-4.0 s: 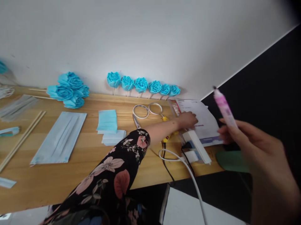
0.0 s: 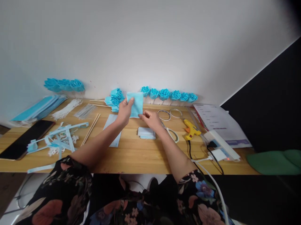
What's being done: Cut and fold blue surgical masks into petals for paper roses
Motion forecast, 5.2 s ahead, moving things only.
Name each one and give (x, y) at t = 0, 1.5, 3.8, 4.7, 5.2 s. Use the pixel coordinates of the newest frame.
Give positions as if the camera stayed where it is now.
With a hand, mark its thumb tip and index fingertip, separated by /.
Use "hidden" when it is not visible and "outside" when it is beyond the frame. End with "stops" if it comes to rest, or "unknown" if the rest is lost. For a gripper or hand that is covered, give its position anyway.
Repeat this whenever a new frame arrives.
blue cut mask piece: (135, 104) (123, 108) (112, 116) (110, 115) (109, 114)
right hand: (138, 115)/(144, 119) (148, 155)/(144, 146) unknown

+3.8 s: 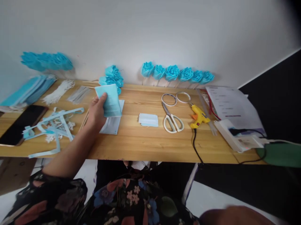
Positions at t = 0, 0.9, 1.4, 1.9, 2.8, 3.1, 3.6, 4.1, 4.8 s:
blue cut mask piece: (109, 101) (107, 99) (107, 99) (108, 100) (111, 102) (111, 102) (113, 103) (134, 99) (142, 89)
left hand: (106, 93)/(106, 96) (105, 91)/(105, 94) (104, 92)/(105, 93) (106, 93)/(107, 93) (110, 95)/(110, 96) (110, 94)/(111, 96) (112, 95)/(114, 98) unknown

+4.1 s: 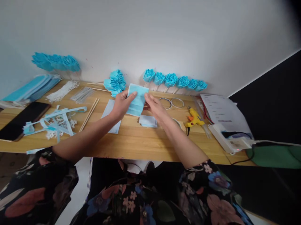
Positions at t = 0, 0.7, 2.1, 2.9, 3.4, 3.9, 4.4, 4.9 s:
blue cut mask piece: (137, 100) (145, 92) (148, 104) (147, 111) (148, 97) (147, 95) (144, 94) (149, 105)
right hand: (144, 93)/(140, 99) (145, 99)/(147, 104) (157, 93)/(155, 96) (149, 98)/(146, 98) (172, 90)/(169, 91) (146, 100)/(149, 105) (146, 99)/(148, 100) (158, 92)/(157, 97)

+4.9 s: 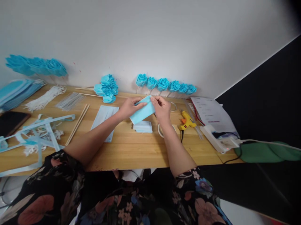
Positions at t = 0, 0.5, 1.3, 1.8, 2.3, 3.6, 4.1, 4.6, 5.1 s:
blue cut mask piece: (143, 111) (149, 106) (147, 106) (148, 105) (148, 106) (147, 106) (142, 111) (142, 96) (137, 97)
left hand: (147, 103)/(142, 108) (145, 110)/(142, 111) (142, 111)/(140, 111) (142, 111)/(140, 110) (143, 111)/(140, 112) (142, 112)/(140, 113) (149, 105)/(147, 104) (143, 87)/(142, 89) (134, 87)/(130, 94)
right hand: (151, 97)/(151, 102) (162, 94)/(159, 98) (160, 94)/(158, 99) (160, 95)/(157, 98) (160, 95)/(157, 98) (158, 95)/(156, 99) (149, 100)/(148, 102) (142, 105)/(143, 107) (133, 108)/(140, 115)

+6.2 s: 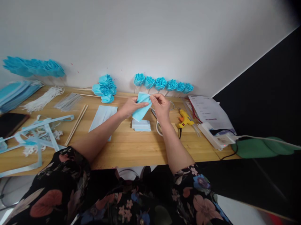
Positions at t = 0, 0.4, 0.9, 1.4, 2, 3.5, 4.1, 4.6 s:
blue cut mask piece: (142, 106) (140, 102) (139, 101) (138, 99) (141, 111) (135, 94) (138, 99) (139, 101)
left hand: (149, 103)/(146, 103) (146, 97)/(143, 98) (145, 96)/(140, 98) (143, 94)/(139, 95) (148, 106)/(145, 106) (139, 89)/(134, 94) (142, 94)/(137, 98) (144, 95)/(141, 98)
right hand: (151, 96)/(150, 97) (150, 95)/(147, 102) (144, 99)/(147, 108) (146, 98)/(146, 98) (146, 102)/(144, 102) (135, 108)/(141, 116) (140, 101)/(143, 110) (144, 99)/(145, 105)

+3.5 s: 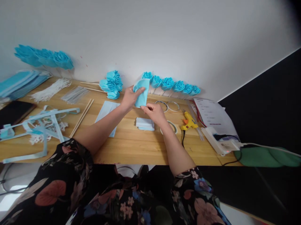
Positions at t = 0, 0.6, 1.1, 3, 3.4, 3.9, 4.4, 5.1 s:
blue cut mask piece: (142, 92) (145, 98) (146, 100) hidden (129, 78) (131, 81) (136, 85) (137, 86)
white-handled scissors: (171, 127) (171, 127) (171, 127) (148, 111) (143, 112) (143, 113) stops
left hand: (147, 87)/(141, 92) (149, 93)/(144, 97) (152, 94)/(147, 97) unknown
right hand: (141, 106)/(146, 114) (146, 100)/(148, 109) (151, 98)/(151, 104) (156, 107)/(139, 109) (149, 111)/(134, 111) (148, 110)/(135, 110) (148, 110)/(137, 109) (149, 108)/(137, 108)

